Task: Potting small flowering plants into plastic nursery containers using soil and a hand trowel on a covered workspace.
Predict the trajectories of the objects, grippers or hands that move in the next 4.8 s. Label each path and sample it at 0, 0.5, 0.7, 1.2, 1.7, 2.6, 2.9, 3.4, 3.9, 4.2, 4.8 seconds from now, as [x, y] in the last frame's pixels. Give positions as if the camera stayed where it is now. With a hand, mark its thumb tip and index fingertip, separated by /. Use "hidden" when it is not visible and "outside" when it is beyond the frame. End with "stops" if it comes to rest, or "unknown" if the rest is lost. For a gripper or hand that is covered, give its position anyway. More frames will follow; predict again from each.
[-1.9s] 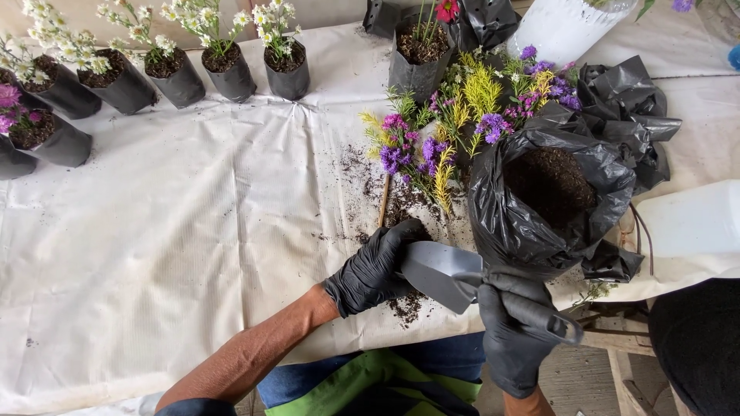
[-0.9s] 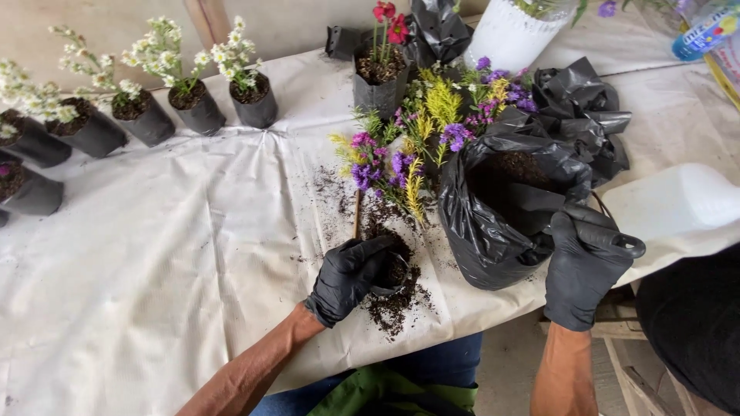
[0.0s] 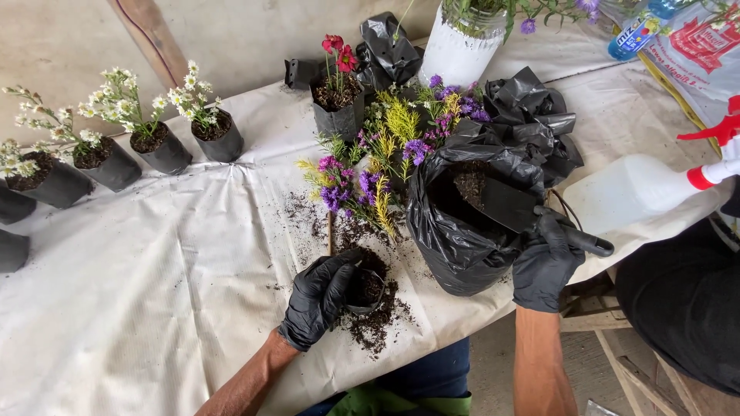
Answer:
black hand trowel: [530, 215] [526, 262] [486, 283] [446, 292] [446, 292] [450, 294] [447, 291] [515, 213] [518, 216] [519, 214] [519, 260]
left hand: [353, 269]/[362, 253] [336, 267]/[352, 249] [333, 268]/[347, 247] [340, 276]/[358, 256] [352, 283]/[362, 258] [342, 288]/[363, 258] [362, 300]/[367, 258] [366, 292]/[367, 256] [364, 286]/[370, 256] [378, 289]/[376, 257] [341, 267]/[359, 251]
right hand: [545, 211]/[553, 213] [556, 261]/[555, 263] [502, 275]/[498, 274] [444, 289]/[452, 284] [447, 288]/[453, 283] [456, 293]/[465, 289] [451, 288]/[460, 288] [524, 214]/[527, 222] [521, 211]/[528, 213] [526, 208]/[532, 207] [543, 270]/[547, 267]

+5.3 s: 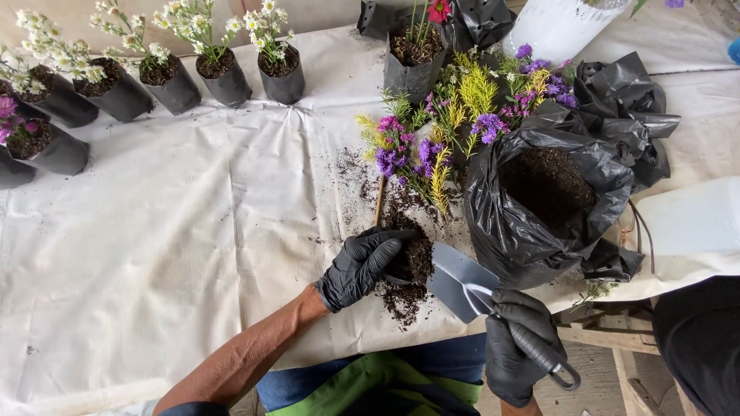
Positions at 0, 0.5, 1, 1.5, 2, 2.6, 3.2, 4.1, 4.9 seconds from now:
black hand trowel: [488, 303] [488, 308] [485, 300] [486, 298] [460, 300] [488, 296] [460, 279] [424, 289] [424, 289]
thin wooden stick: [379, 201] [379, 201] [379, 201] [379, 201] [379, 201] [379, 201] [379, 201] [378, 213] [504, 237]
left hand: [396, 243]/[417, 233] [394, 245]/[412, 236] [389, 240]/[406, 234] [386, 239]/[402, 244] [379, 237]/[401, 230] [403, 295]/[417, 233] [410, 281]/[408, 215] [373, 222]/[367, 219] [391, 300]/[397, 218]
right hand: [488, 315]/[499, 309] [494, 322]/[506, 317] [502, 310]/[506, 306] [502, 310]/[504, 306] [479, 308]/[480, 302] [507, 307]/[508, 303] [454, 311]/[447, 285] [430, 249]/[428, 231] [492, 229]/[488, 223]

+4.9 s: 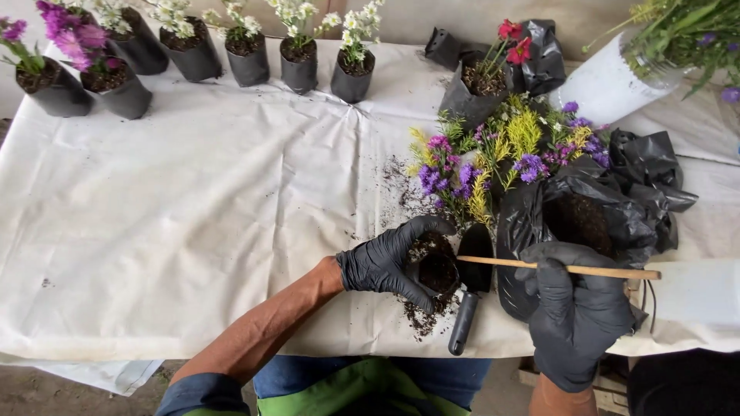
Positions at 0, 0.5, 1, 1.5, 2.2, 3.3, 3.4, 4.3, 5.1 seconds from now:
thin wooden stick: [557, 267] [493, 262] [480, 265] [470, 269] [464, 253] [472, 271] [470, 275] [472, 263] [466, 265]
left hand: [428, 306]/[448, 231] [436, 304]/[452, 251] [438, 300]/[452, 252] [440, 298]/[447, 246] [439, 300]/[447, 253] [442, 297]/[449, 252] [441, 297]/[449, 252] [443, 300]/[457, 256] [436, 296]/[454, 254]
right hand: [551, 257]/[545, 252] [483, 266]/[481, 254] [464, 262]/[467, 258] [452, 264]/[457, 265] [446, 259]/[450, 248] [454, 267]/[454, 271] [452, 270]/[451, 272] [448, 261]/[456, 259] [441, 273]/[450, 264]

